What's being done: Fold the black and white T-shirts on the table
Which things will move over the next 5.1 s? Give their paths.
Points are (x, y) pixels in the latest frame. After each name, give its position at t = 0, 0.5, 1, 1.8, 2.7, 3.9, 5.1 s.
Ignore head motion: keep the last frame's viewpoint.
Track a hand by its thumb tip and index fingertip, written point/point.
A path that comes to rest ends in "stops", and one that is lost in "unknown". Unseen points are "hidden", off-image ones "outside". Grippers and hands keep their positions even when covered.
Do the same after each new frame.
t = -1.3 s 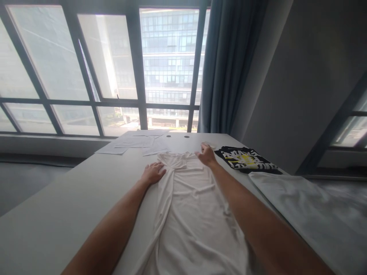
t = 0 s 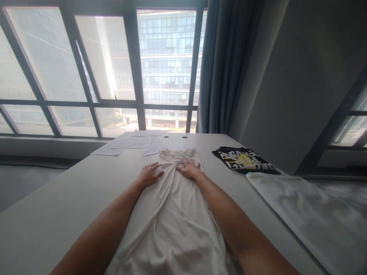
white T-shirt: (175, 210) (178, 207) (179, 205) (190, 213) (194, 221) (196, 230) (191, 219)
left hand: (164, 172)/(162, 165) (165, 174)/(162, 169) (162, 172)/(159, 174) (146, 232)/(147, 218) (181, 269)/(178, 240) outside/(175, 263) (173, 255)/(171, 253)
right hand: (176, 167)/(182, 160) (176, 172)/(181, 165) (185, 175)/(189, 166) (234, 214)/(235, 208) (207, 242)/(205, 226) (245, 266)/(232, 251) (224, 268)/(217, 246)

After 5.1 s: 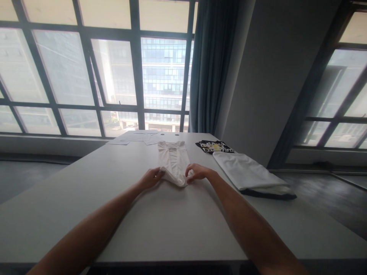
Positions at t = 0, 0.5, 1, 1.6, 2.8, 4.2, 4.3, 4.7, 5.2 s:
left hand: (164, 174)/(163, 177) (165, 173)/(166, 176) (162, 181)/(163, 182) (165, 155)/(163, 158) (172, 166)/(169, 160) (165, 171)/(161, 172) (164, 173)/(161, 173) (160, 159)/(158, 161) (158, 150)/(157, 154)
right hand: (188, 183)/(186, 177) (189, 185)/(184, 173) (194, 178)/(194, 175) (187, 156)/(187, 154) (175, 163)/(178, 159) (187, 163)/(188, 165) (187, 165)/(188, 166) (190, 158)/(191, 158) (183, 149)/(184, 149)

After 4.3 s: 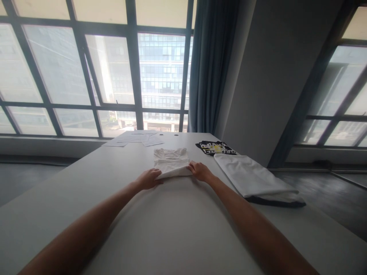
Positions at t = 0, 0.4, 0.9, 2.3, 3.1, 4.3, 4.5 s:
white T-shirt: (173, 163) (173, 165) (170, 168) (170, 172) (170, 169) (171, 169) (182, 161)
left hand: (163, 179)/(160, 179) (158, 165)/(156, 167) (157, 154)/(155, 158) (154, 158)/(154, 159) (169, 167)/(169, 165) (161, 164)/(157, 160) (166, 162)/(162, 158)
right hand: (187, 170)/(188, 171) (191, 163)/(192, 163) (183, 152)/(184, 152) (185, 161)/(184, 158) (169, 166)/(170, 162) (181, 167)/(188, 166) unknown

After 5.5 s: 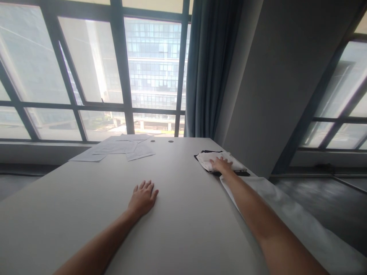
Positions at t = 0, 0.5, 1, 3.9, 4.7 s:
white T-shirt: (290, 218) (290, 218) (290, 218) (172, 216) (156, 242)
left hand: (156, 190)/(155, 184) (156, 190)/(155, 184) (149, 206)/(146, 193) (52, 237)/(59, 226) outside
right hand: (212, 159)/(217, 158) (191, 172)/(197, 167) (171, 199)/(176, 188) outside/(155, 242) (140, 268)/(150, 258)

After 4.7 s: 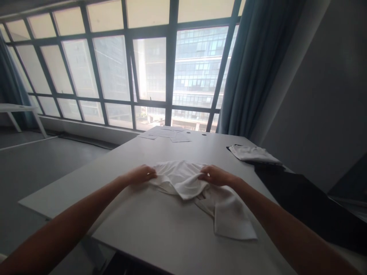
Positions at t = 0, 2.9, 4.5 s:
white T-shirt: (195, 191) (138, 160) (122, 167)
black T-shirt with pink print: (304, 202) (322, 208) (202, 186)
left hand: (161, 178)/(154, 178) (148, 168)/(147, 160) (168, 150)/(166, 149)
right hand: (198, 178)/(201, 181) (267, 181)/(274, 182) (221, 150)/(218, 157)

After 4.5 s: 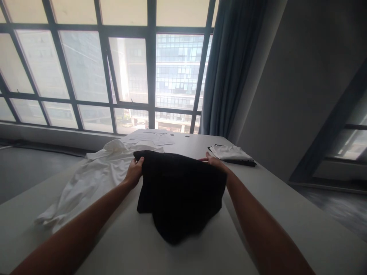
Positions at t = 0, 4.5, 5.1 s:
white T-shirt: (231, 153) (219, 139) (194, 183)
black T-shirt with pink print: (181, 191) (122, 159) (103, 183)
left hand: (147, 156)/(145, 154) (126, 174)/(133, 168) (184, 190)/(182, 176)
right hand: (199, 152)/(197, 158) (229, 130)/(227, 131) (190, 163)/(196, 171)

